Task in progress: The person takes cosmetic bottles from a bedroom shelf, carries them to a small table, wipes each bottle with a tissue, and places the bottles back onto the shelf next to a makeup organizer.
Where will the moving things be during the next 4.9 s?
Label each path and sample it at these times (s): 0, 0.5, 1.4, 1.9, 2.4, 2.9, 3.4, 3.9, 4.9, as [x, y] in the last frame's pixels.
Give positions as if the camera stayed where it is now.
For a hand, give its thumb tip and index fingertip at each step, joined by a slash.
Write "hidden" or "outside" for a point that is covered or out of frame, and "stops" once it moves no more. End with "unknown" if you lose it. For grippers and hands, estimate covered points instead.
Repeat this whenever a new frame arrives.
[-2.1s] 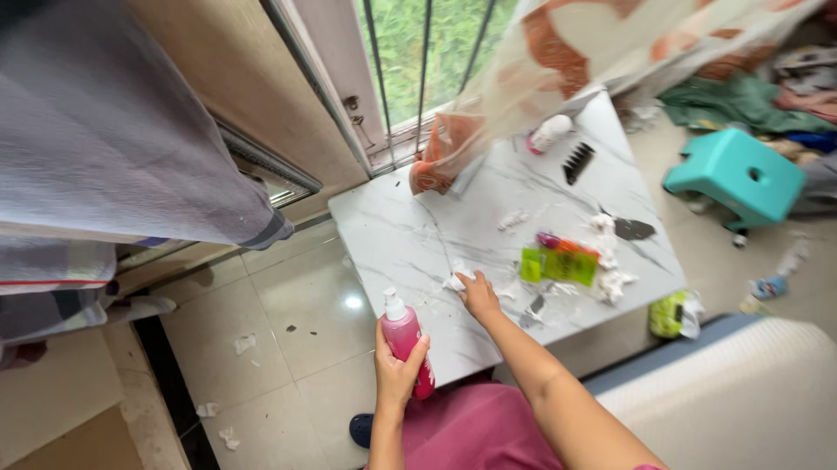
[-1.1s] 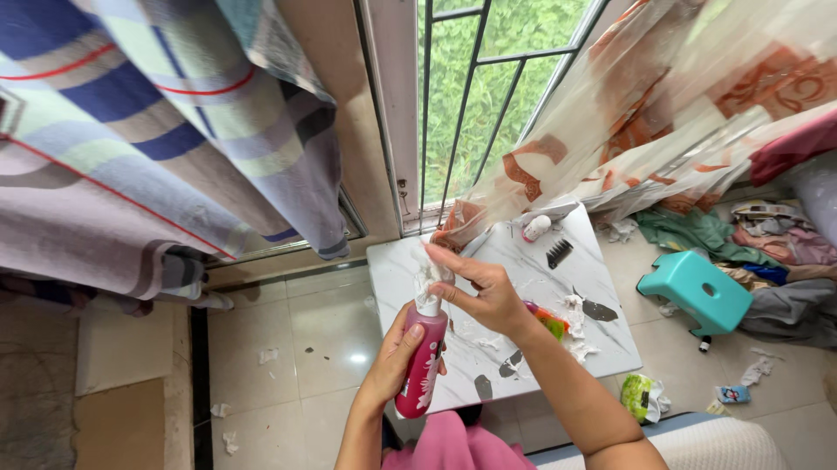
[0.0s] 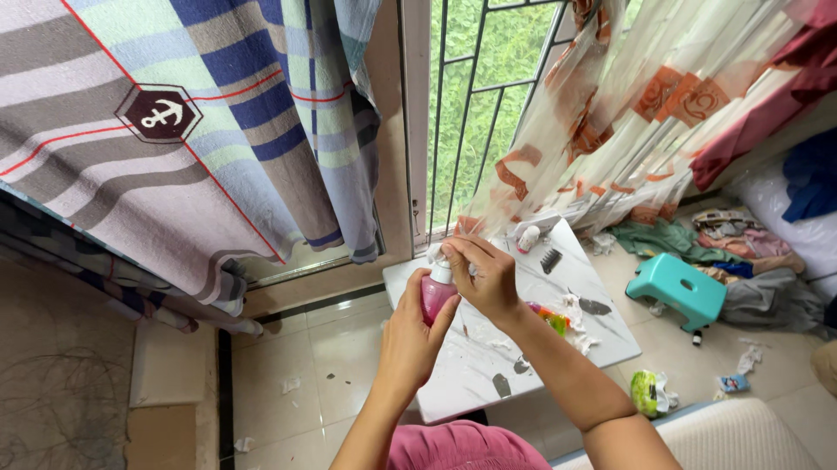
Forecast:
pink pump bottle: [437, 295] [458, 263] [483, 287] [492, 283] [499, 269] [492, 271] [402, 301] [170, 407] [88, 377]
crumpled white tissue: [438, 253] [461, 222] [497, 197] [483, 223] [493, 210] [488, 207] hidden hidden hidden
left hand: [455, 298]/[425, 267] [477, 274]/[444, 234] [507, 267]/[470, 232] [516, 262]/[473, 228] [522, 251]/[480, 217] [515, 250]/[477, 221] [402, 272]/[370, 254] [75, 404]/[67, 380] outside
right hand: [450, 246]/[451, 240] [473, 228]/[469, 209] [508, 196]/[493, 183] [492, 214]/[486, 194] [510, 201]/[503, 185] [497, 204]/[490, 191] [426, 295]/[404, 274] [213, 432]/[186, 383] [134, 396]/[93, 353]

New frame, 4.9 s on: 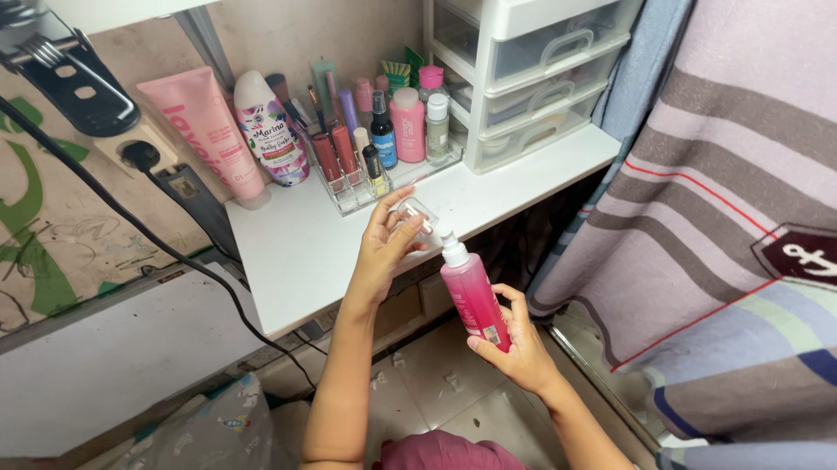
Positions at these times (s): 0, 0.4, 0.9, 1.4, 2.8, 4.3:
pink pump bottle: [475, 298] [491, 298] [464, 289] [320, 204] [243, 158] [254, 164]
clear plastic cap: [417, 222] [454, 244] [434, 240] [288, 137] [211, 108] [215, 111]
left hand: [418, 223]/[410, 191] [443, 248]/[448, 223] [427, 267]/[421, 228] [328, 228]/[299, 191] [281, 199]/[221, 176] [415, 250]/[407, 253]
right hand: [472, 342]/[492, 289] [487, 342]/[501, 290] [462, 331]/[477, 278] [383, 279]/[384, 223] [313, 239]/[288, 179] [468, 206]/[466, 189]

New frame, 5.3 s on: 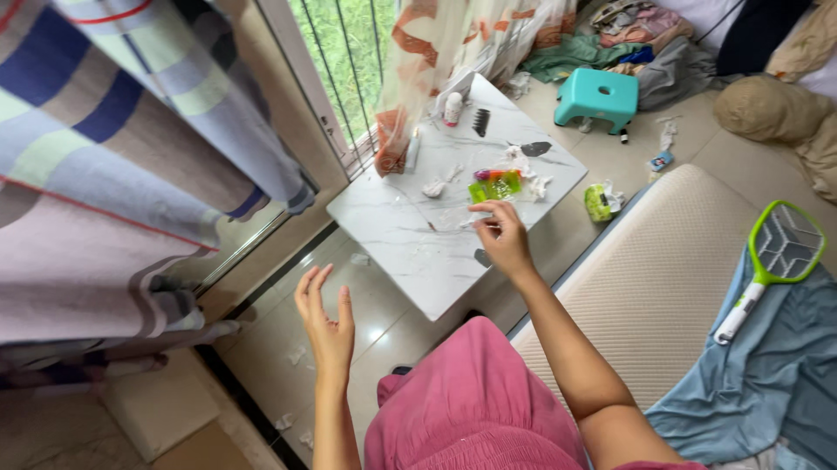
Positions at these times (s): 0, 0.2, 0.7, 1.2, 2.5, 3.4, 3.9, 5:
slim white spray bottle: [412, 151] [412, 151] [412, 151] [416, 152] [486, 113] [552, 51] [504, 27] [499, 62]
crumpled white tissue: [433, 189] [433, 189] [433, 189] [441, 187] [511, 32] outside hidden outside
left hand: [345, 289]/[331, 269] [400, 257]/[390, 237] [474, 211]/[468, 200] [427, 155]/[421, 131] [469, 100]/[494, 106] [565, 58]/[545, 42] [515, 29]/[520, 19] [514, 58]/[516, 53]
right hand: [477, 225]/[474, 210] [528, 202]/[527, 189] [517, 166]/[509, 162] [437, 198]/[420, 195] [501, 37]/[499, 11] outside [582, 39]/outside outside

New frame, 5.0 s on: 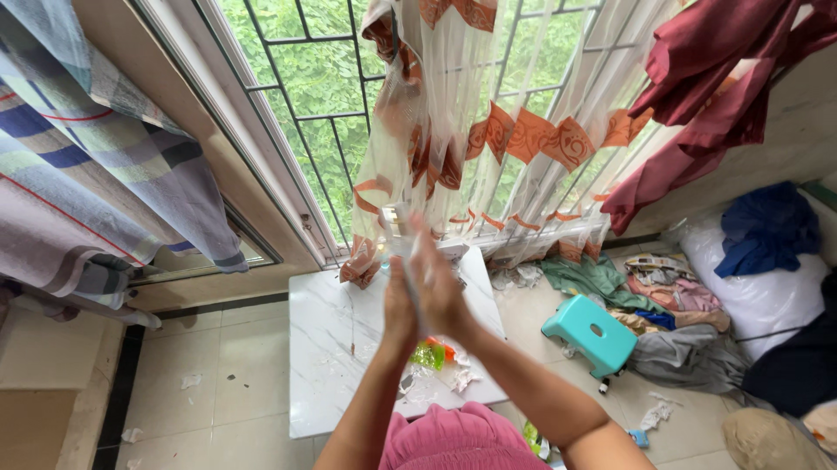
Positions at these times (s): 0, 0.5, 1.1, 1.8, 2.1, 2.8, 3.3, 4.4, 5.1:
slim white spray bottle: [404, 258] [422, 269] [305, 259] [179, 316] [152, 334] [172, 295] [208, 287] outside outside
crumpled white tissue: [416, 255] [447, 224] [324, 246] [161, 275] [137, 260] [163, 274] [244, 317] hidden hidden
left hand: [390, 266]/[417, 260] [411, 277]/[426, 269] [304, 278]/[339, 258] [176, 312]/[214, 297] [167, 330]/[192, 320] [173, 297]/[206, 272] [209, 286]/[243, 269] outside outside
right hand: [412, 259]/[421, 214] [430, 223]/[431, 202] [321, 302]/[314, 261] [149, 269]/[166, 229] [125, 240]/[117, 233] [149, 264]/[155, 219] [246, 298]/[234, 298] outside outside

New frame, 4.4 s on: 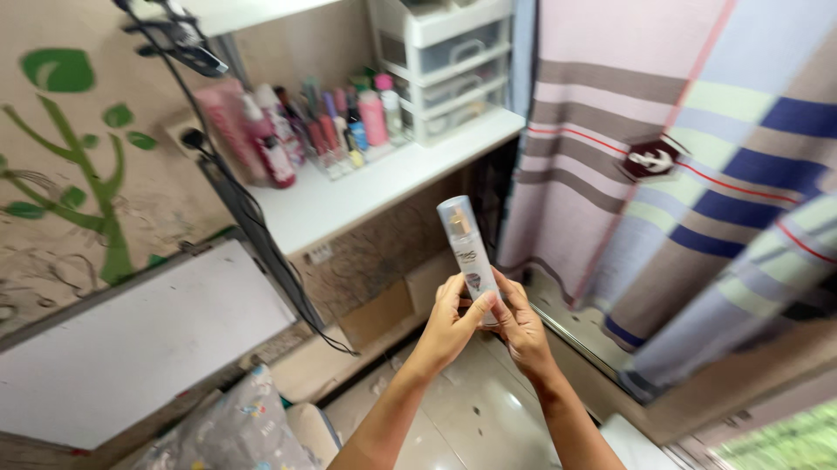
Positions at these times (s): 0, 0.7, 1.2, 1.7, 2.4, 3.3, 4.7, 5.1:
slim white spray bottle: [471, 261] outside outside outside outside hidden hidden hidden
left hand: [488, 293]/[484, 270] [443, 5]/outside unknown
right hand: [496, 303]/[491, 271] [464, 65]/[471, 31] outside outside outside outside outside outside

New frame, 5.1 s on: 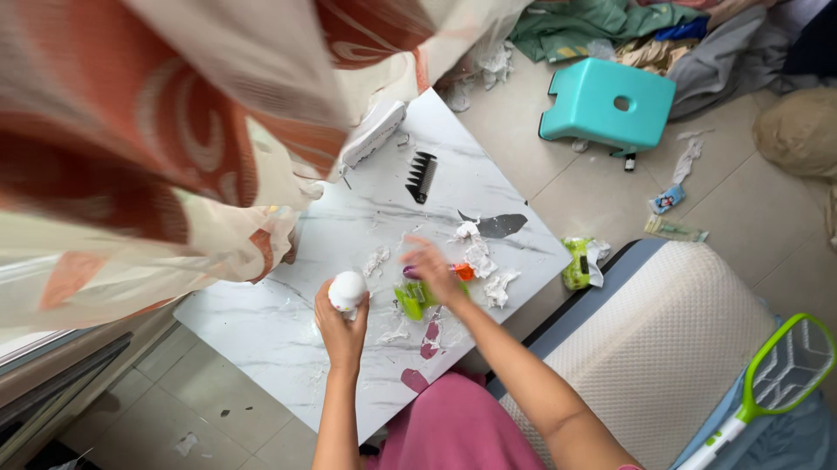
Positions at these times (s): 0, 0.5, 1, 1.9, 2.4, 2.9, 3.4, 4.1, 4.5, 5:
white and pink powder bottle: [347, 294] [373, 327] [330, 410] outside outside hidden hidden outside outside outside
left hand: [367, 297]/[334, 279] [373, 313]/[348, 300] [309, 350]/[351, 316] outside outside unknown
right hand: [406, 258]/[402, 233] [466, 247]/[482, 238] [344, 435]/[334, 377] unknown

